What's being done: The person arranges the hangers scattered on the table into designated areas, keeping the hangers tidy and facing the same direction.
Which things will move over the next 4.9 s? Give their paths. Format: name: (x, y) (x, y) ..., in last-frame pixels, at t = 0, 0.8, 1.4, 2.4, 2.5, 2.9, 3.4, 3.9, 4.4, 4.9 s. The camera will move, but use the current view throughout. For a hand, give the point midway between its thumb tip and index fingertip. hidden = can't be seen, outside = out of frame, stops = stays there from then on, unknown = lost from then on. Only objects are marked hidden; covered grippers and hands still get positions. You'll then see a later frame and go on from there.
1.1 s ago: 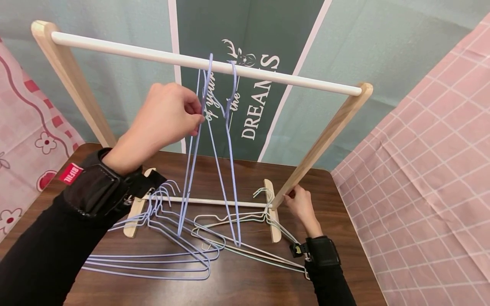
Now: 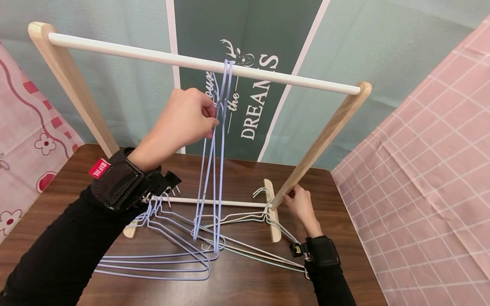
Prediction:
left hand: (217, 121) (217, 123) (218, 124) (206, 129) (205, 131) (197, 138) (182, 150) (171, 161) (161, 172) (155, 183)

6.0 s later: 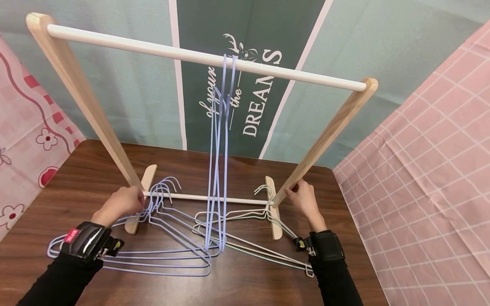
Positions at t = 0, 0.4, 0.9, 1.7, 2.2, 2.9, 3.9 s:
left hand: (141, 211) (141, 219) (141, 222) (143, 224) (142, 224) (142, 226) (137, 225)

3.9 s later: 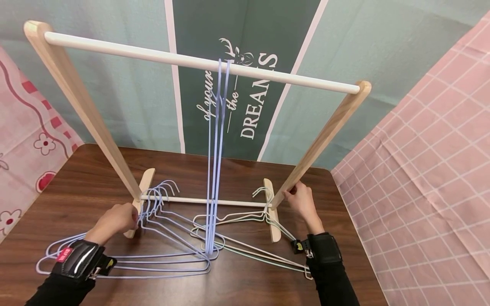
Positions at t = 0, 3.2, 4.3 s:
blue wire hanger: (133, 253) (126, 245) (137, 214)
left hand: (134, 229) (135, 221) (136, 196)

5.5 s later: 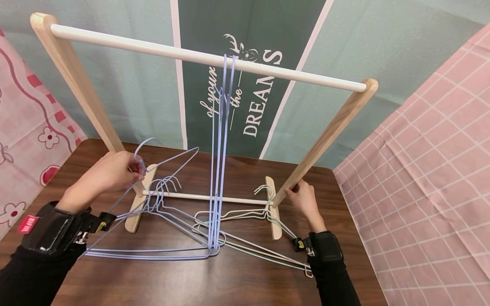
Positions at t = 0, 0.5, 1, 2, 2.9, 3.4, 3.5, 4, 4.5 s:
blue wire hanger: (144, 190) (142, 183) (144, 176) (157, 152) (170, 141) (182, 139) (183, 138) (190, 132) (195, 137)
left hand: (143, 177) (144, 170) (146, 161) (160, 137) (176, 121) (191, 116) (192, 115) (199, 107) (205, 107)

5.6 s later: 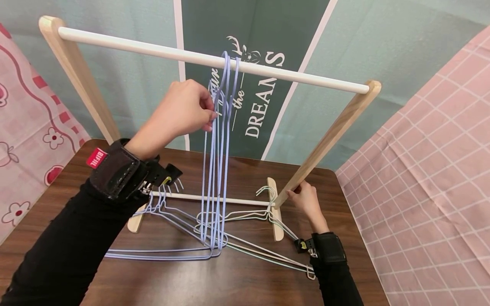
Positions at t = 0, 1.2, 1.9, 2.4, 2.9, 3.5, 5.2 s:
left hand: (216, 116) (217, 118) (217, 118) (210, 124) (198, 133) (183, 150) (146, 209)

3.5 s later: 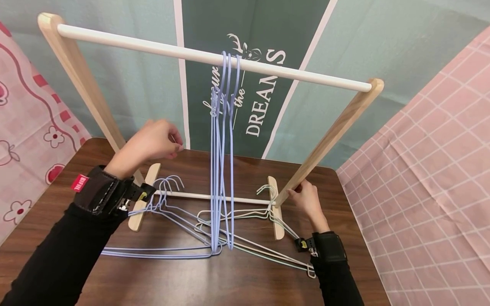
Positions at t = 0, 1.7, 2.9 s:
left hand: (183, 149) (147, 208) (145, 211)

